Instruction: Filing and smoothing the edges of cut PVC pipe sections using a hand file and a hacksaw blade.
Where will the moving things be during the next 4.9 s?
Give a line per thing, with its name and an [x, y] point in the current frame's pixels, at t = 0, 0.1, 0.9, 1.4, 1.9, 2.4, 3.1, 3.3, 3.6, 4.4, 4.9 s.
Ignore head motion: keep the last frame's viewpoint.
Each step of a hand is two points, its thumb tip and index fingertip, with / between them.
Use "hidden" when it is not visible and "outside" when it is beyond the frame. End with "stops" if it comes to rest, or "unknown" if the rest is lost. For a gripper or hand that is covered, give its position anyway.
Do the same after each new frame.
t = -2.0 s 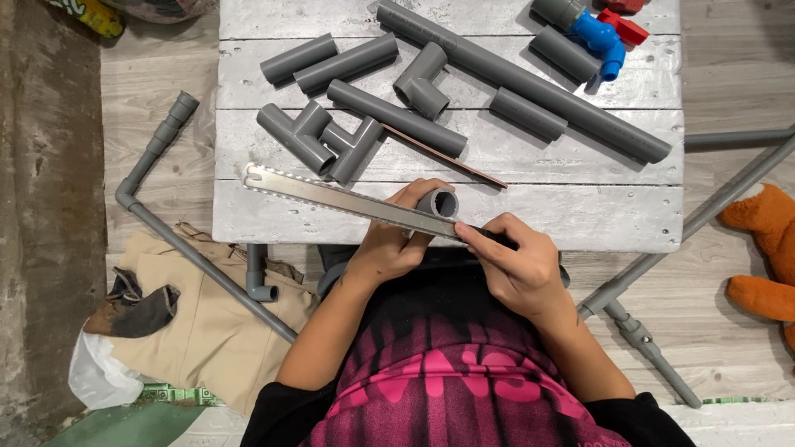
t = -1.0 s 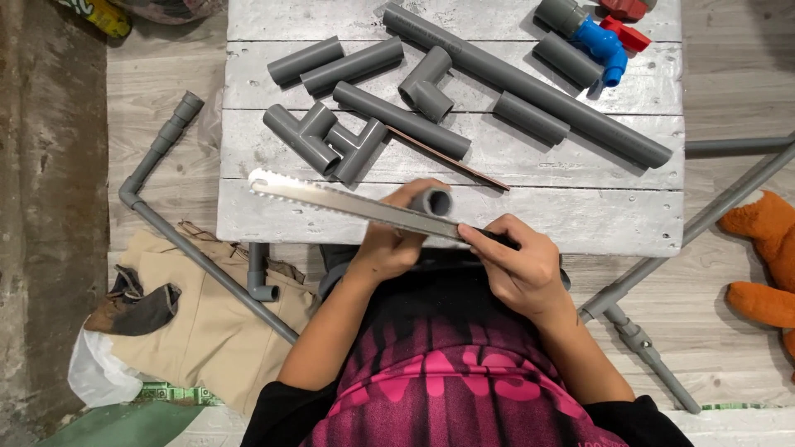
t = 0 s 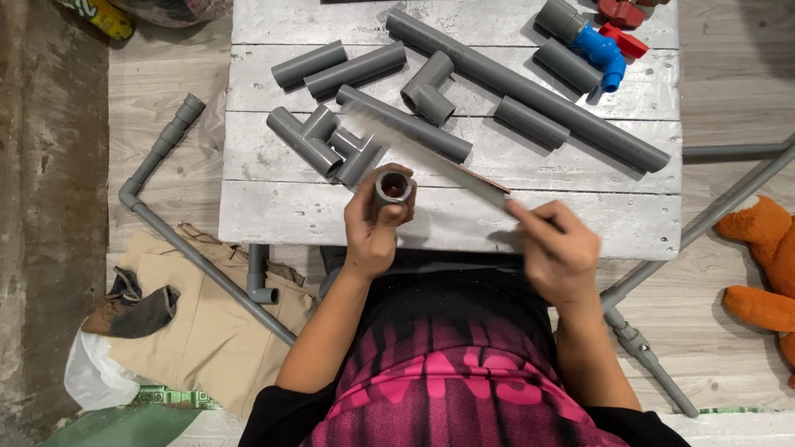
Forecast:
hacksaw blade with black handle: [457, 171] [510, 159] [491, 120] stops
flat hand file: [450, 163] [450, 163] [441, 173] [456, 166] [446, 195] stops
short gray PVC pipe piece: [393, 192] [407, 196] [395, 195] [404, 191] [416, 192] [415, 186] [407, 180] [441, 199] [441, 200] [436, 202] [421, 192]
left hand: [399, 201]/[409, 175] [421, 207]/[423, 176] [409, 194]/[409, 179] [411, 196]/[423, 177] [441, 198]/[433, 167] [434, 192]/[430, 160] [422, 189]/[421, 164] [463, 203]/[462, 183] [466, 207]/[460, 196] [461, 206]/[456, 197] [444, 195]/[446, 181]
right hand: [523, 216]/[508, 204] [553, 209]/[542, 190] [466, 195]/[471, 173] [484, 193]/[468, 167] [471, 215]/[449, 190] [468, 211]/[447, 189] [469, 212]/[446, 189] [475, 212]/[455, 188] [474, 212]/[453, 188] [473, 215]/[457, 190] [470, 220]/[452, 193]

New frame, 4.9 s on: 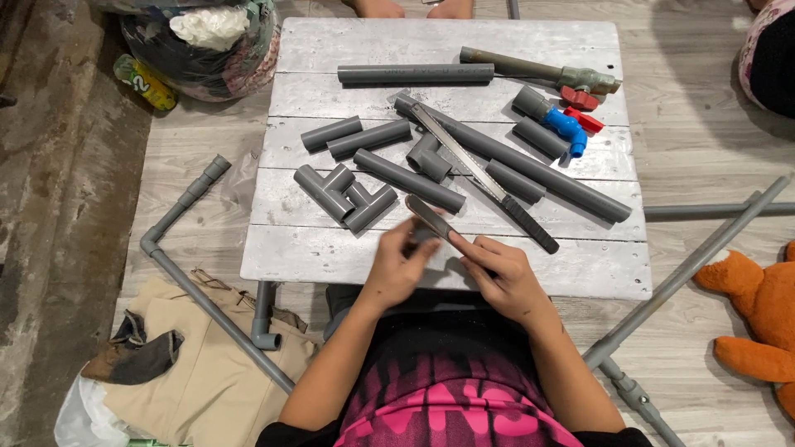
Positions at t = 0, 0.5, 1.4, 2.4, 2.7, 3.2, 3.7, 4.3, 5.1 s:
short gray PVC pipe piece: [424, 232] [424, 229] [436, 241] [449, 246] [444, 247] [440, 246] [421, 238] [419, 234] [419, 230]
left hand: [443, 235]/[445, 224] [441, 231]/[442, 214] [461, 243]/[450, 241] [454, 249]/[459, 233] [450, 250]/[458, 243] [436, 240]/[448, 250] [433, 235]/[441, 245] [432, 234]/[442, 231] [431, 233]/[439, 222]
right hand: [465, 257]/[449, 233] [463, 253]/[445, 228] [467, 260]/[454, 234] [478, 255]/[465, 223] [472, 259]/[457, 226] [466, 268]/[451, 240] [462, 265]/[448, 236] stops

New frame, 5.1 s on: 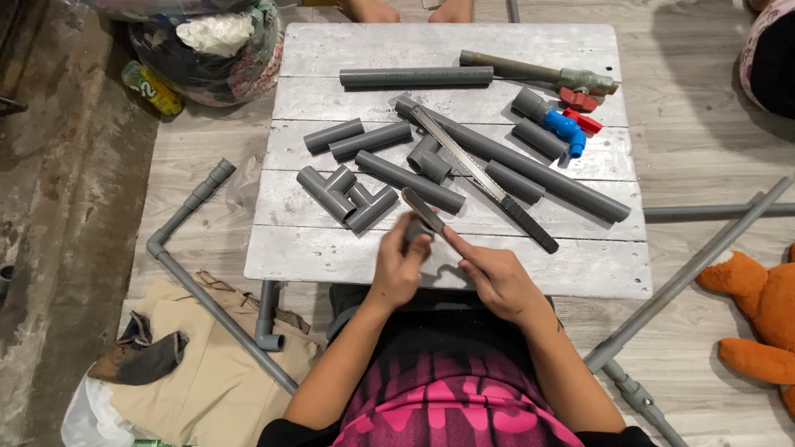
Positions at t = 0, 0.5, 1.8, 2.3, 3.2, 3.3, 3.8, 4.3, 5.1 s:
flat hand file: [443, 227] [439, 223] [441, 229] [441, 232] [449, 230] [449, 229] [449, 229] [458, 216] [453, 228]
short gray PVC pipe piece: [417, 230] [424, 235] [435, 241] [417, 231] [420, 233] [424, 233] [428, 234] [436, 234] [436, 236]
left hand: [429, 233]/[437, 222] [440, 239]/[444, 231] [446, 238]/[449, 241] [423, 232]/[436, 222] [441, 240]/[424, 216] [446, 243]/[431, 219] [444, 237]/[435, 222] [456, 243]/[441, 217] [451, 241]/[440, 224]
right hand: [465, 260]/[448, 230] [464, 259]/[448, 226] [469, 262]/[451, 227] [467, 262]/[447, 228] [459, 253]/[445, 225] [457, 252]/[441, 222] [456, 253]/[440, 221] [471, 243]/[457, 209] [462, 249]/[447, 216]

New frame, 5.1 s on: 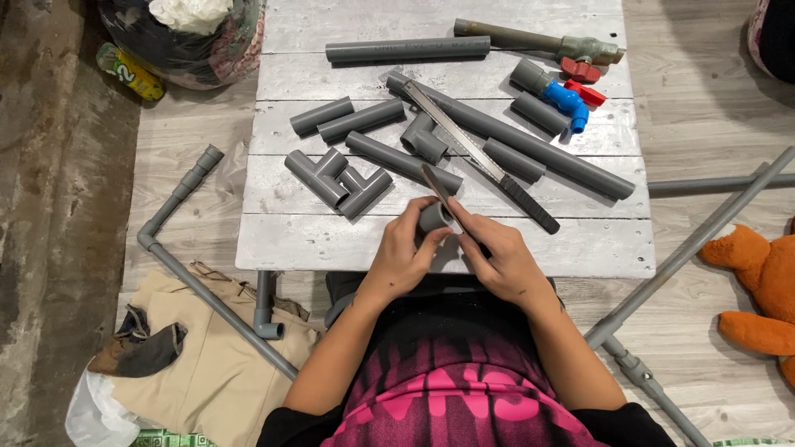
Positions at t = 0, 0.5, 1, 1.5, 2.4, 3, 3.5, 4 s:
short gray PVC pipe piece: [435, 219] [425, 214] [441, 226] [417, 211] [434, 224] [443, 234] [390, 213] [439, 234]
left hand: [450, 224]/[439, 206] [439, 224]/[433, 205] [456, 237]/[451, 212] [429, 217]/[428, 200] [454, 229]/[449, 213] [458, 241]/[457, 229] [397, 213]/[400, 189] [457, 248]/[445, 221]
right hand: [462, 232]/[445, 197] [456, 236]/[441, 196] [465, 236]/[449, 197] [458, 241]/[441, 205] [462, 243]/[446, 204] [469, 243]/[450, 206] [470, 230]/[447, 204] [460, 247]/[450, 213]

